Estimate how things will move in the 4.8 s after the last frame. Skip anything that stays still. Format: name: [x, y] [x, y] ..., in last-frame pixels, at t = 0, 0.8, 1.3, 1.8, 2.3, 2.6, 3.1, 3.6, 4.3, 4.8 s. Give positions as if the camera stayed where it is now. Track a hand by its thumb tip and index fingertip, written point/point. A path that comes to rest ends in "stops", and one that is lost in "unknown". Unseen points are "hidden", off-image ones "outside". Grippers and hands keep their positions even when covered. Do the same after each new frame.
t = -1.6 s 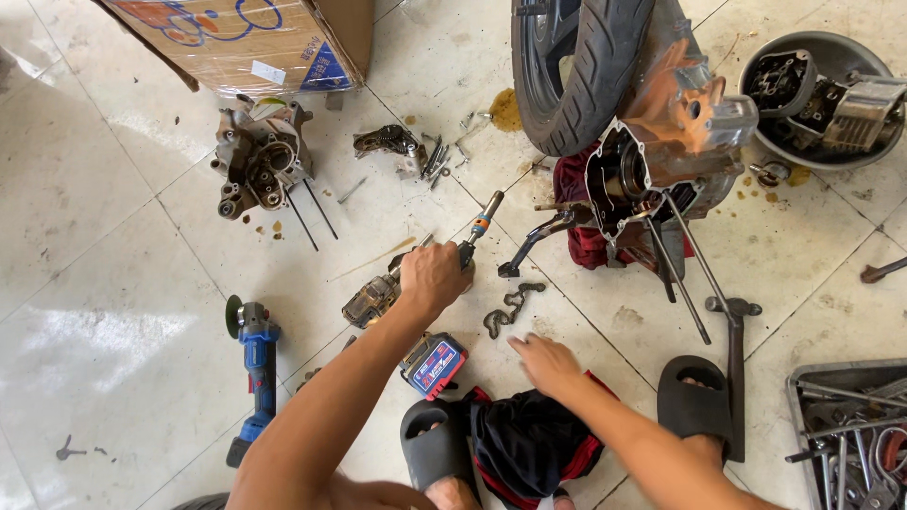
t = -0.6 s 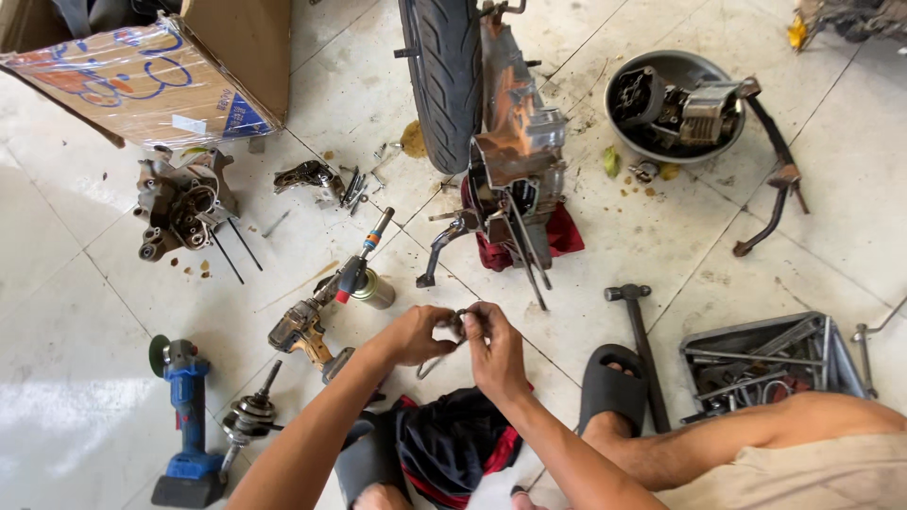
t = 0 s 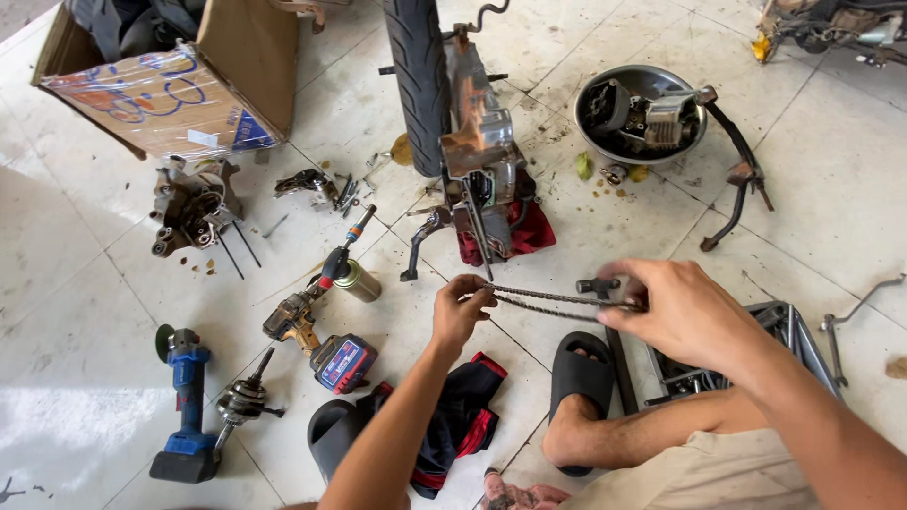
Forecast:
metal timing chain: [550, 302] [549, 290] [566, 182] [544, 206] [510, 201] [502, 206] [503, 241] [493, 237] [491, 227] [516, 240]
left hand: [489, 301]/[490, 296] [540, 294]/[526, 297] [539, 276]/[533, 268] [522, 265]/[495, 246] [525, 265]/[491, 251] [520, 265]/[490, 248] [520, 278]/[509, 271] [497, 294]/[497, 284] [503, 265]/[490, 251] [467, 258]/[454, 248]
right hand: [599, 325]/[598, 289] [575, 347]/[576, 337] [561, 256]/[546, 244] [543, 257]/[527, 253] [506, 233]/[486, 235] [498, 235]/[482, 236] [519, 249]/[499, 239] [515, 263]/[493, 250] [500, 260]/[481, 254] [641, 288]/[635, 274]

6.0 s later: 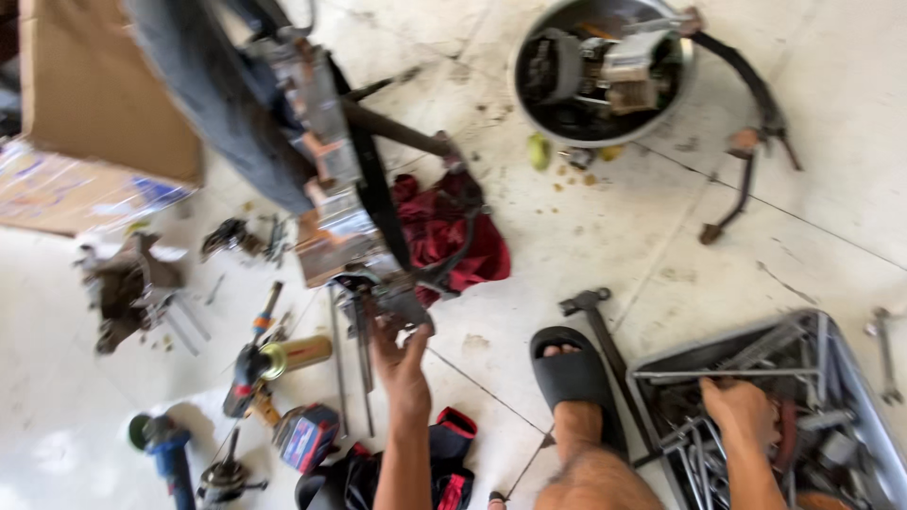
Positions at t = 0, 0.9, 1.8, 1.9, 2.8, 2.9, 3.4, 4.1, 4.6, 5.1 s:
metal timing chain: [397, 326] [419, 323] [435, 329] [438, 327] [461, 226] [450, 220] hidden hidden hidden hidden
left hand: [425, 333]/[374, 307] [443, 323]/[409, 304] [458, 353]/[428, 326] [460, 361]/[431, 332] [430, 377]/[419, 339] [422, 378]/[405, 343] [426, 327]/[369, 307] [447, 370]/[422, 340] [331, 309]/[332, 290] [391, 366]/[390, 360]
right hand: [705, 383]/[716, 395] [729, 381]/[733, 366] [423, 337]/[431, 328] [433, 334]/[441, 324] [491, 231]/[477, 215] [475, 214]/[460, 215] [430, 197]/[413, 214] [444, 214]/[435, 220] [439, 214]/[428, 209] [474, 206]/[483, 223]

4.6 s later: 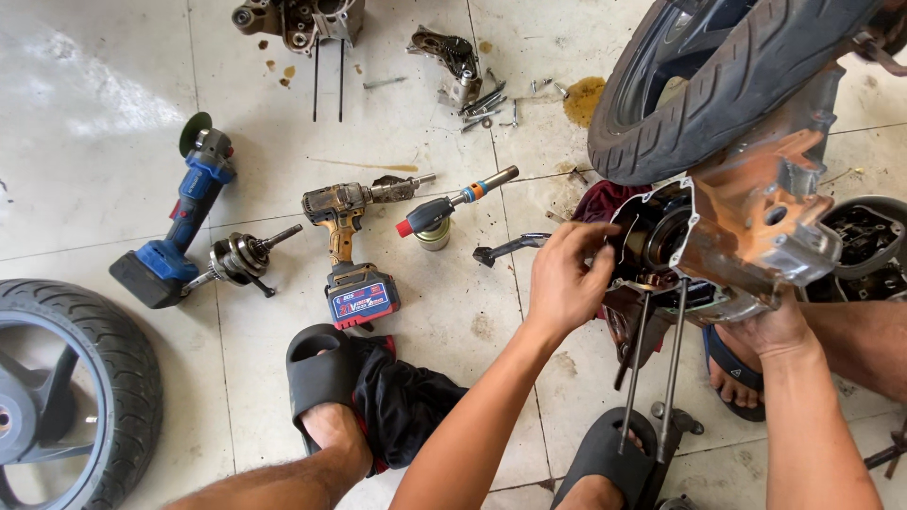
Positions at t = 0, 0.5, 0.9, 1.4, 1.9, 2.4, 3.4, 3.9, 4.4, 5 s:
metal timing chain: hidden hidden hidden hidden [805, 446] [788, 444] [778, 427] [724, 473] outside [716, 424]
left hand: [608, 256]/[619, 238] [588, 345]/[595, 340] [743, 419]/[687, 333] [749, 417]/[703, 338] [822, 458]/[720, 343] [824, 502]/[739, 365] outside/[746, 371] [739, 354]/[724, 368] [723, 347]/[730, 369] [731, 346]/[719, 349]
right hand: [772, 275]/[715, 243] [746, 278]/[728, 295] [778, 259]/[690, 285] [847, 296]/[764, 291] [835, 448]/[832, 435] [831, 462]/[824, 469] [841, 433]/[779, 412] [708, 472]/[721, 466] outside [693, 414]/[703, 410]

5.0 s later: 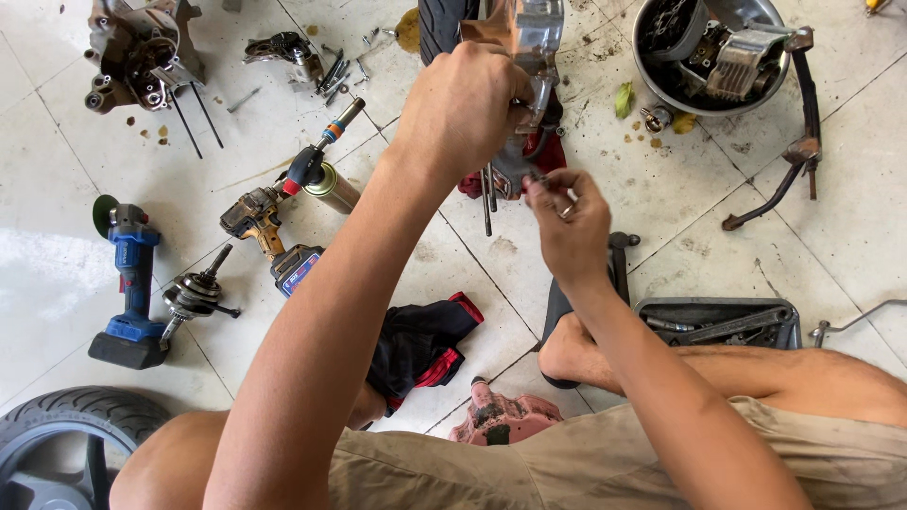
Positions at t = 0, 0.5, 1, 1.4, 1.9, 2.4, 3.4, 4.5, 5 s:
metal timing chain: [550, 193] [528, 166] [522, 148] [527, 206] [549, 156] [519, 200] [514, 207] [519, 125] hidden
small silver bolt: [567, 210] [546, 188] [522, 148] [551, 152] [606, 159] hidden hidden hidden [606, 91]
left hand: [505, 121]/[496, 126] [510, 123]/[506, 131] [513, 125]/[513, 122] [516, 114]/[513, 111] [518, 111]/[516, 102] [518, 110]/[523, 108] [513, 105]/[509, 85] [500, 119]/[513, 118] [493, 130]/[515, 123]
right hand: [529, 194]/[540, 189] [520, 173]/[522, 173] [525, 143]/[534, 139] [543, 192]/[544, 207] [562, 132]/[558, 137] [533, 170]/[534, 177] [532, 133]/[529, 143] [514, 138]/[509, 136] [583, 98]/[573, 90]

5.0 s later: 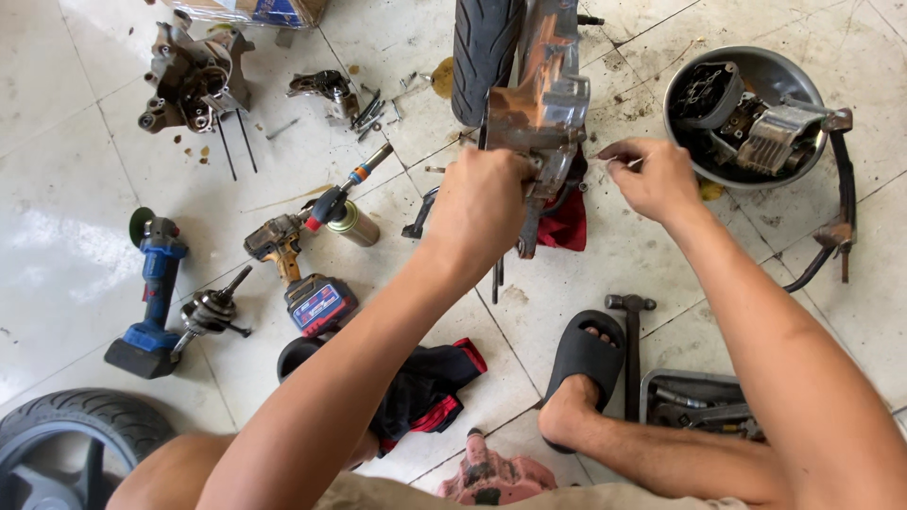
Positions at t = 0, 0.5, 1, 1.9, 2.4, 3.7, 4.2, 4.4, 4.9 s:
left hand: [513, 197]/[536, 192] [515, 199]/[536, 194] [513, 202]/[536, 194] [517, 200]/[538, 194] [509, 197]/[529, 192] [533, 217]/[539, 218] [558, 240]/[560, 238] [561, 243]/[561, 229] [552, 242]/[554, 225]
right hand: [608, 167]/[599, 158] [566, 182]/[549, 174] [589, 146]/[594, 142] [548, 154]/[548, 142] [824, 416]/[825, 410] unknown

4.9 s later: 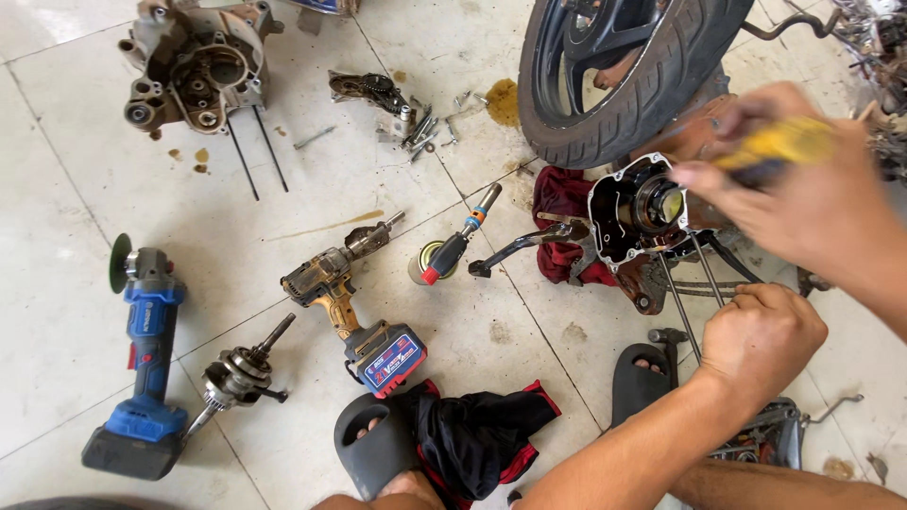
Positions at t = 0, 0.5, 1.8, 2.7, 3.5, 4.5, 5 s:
metal timing chain: [704, 289] [704, 287] [702, 286] [751, 285] [740, 294] [744, 286] [737, 290]
yellow and black screwdriver: [758, 153] [664, 143] [612, 174] [602, 191] [613, 181] [627, 186] [633, 176]
left hand: [772, 316]/[766, 298] [788, 316]/[765, 292] [791, 314]/[788, 326] outside/[896, 359] [878, 385]/[841, 307] [865, 386]/[860, 314] [824, 401]/[825, 332]
right hand: [685, 183]/[730, 151] [631, 161]/[678, 130] [623, 199]/[609, 159] [606, 219]/[595, 177] [614, 212]/[615, 179] [658, 206]/[638, 181] [657, 190]/[643, 175]

